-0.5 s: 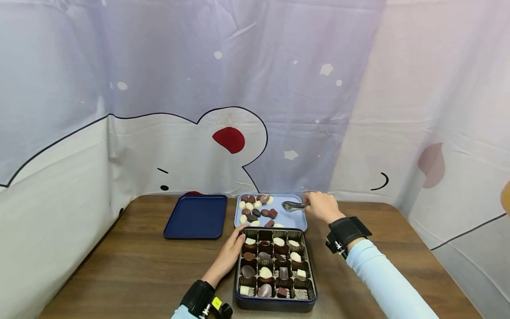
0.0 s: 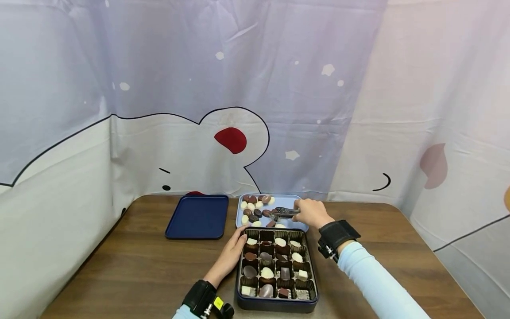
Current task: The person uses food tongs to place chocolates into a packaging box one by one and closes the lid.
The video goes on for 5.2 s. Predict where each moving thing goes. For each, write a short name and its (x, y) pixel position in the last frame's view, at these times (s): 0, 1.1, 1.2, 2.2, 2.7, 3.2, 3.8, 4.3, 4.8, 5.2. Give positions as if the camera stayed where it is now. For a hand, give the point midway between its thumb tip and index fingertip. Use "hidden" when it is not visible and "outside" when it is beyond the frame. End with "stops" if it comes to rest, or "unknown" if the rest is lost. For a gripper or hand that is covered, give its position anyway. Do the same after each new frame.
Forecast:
metal food tongs: (290, 213) (312, 236) (316, 243) (334, 275) (331, 233) (337, 224) (337, 230) (341, 237) stops
square brown chocolate: (274, 214) (288, 237) (290, 244) (303, 293) stops
left hand: (249, 230) (249, 231) (249, 231) (249, 231) (248, 231) (249, 231) (248, 231) (248, 231) (248, 231) (224, 218)
right hand: (295, 217) (321, 242) (327, 249) (344, 278) (338, 240) (347, 231) (345, 240) (328, 224) (302, 232) (302, 233)

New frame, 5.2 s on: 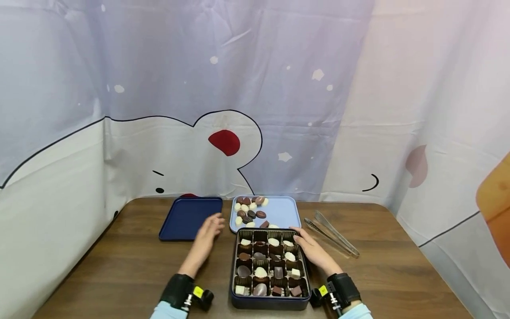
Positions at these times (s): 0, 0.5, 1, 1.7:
left hand: (218, 219) (162, 233) (155, 239) (161, 212)

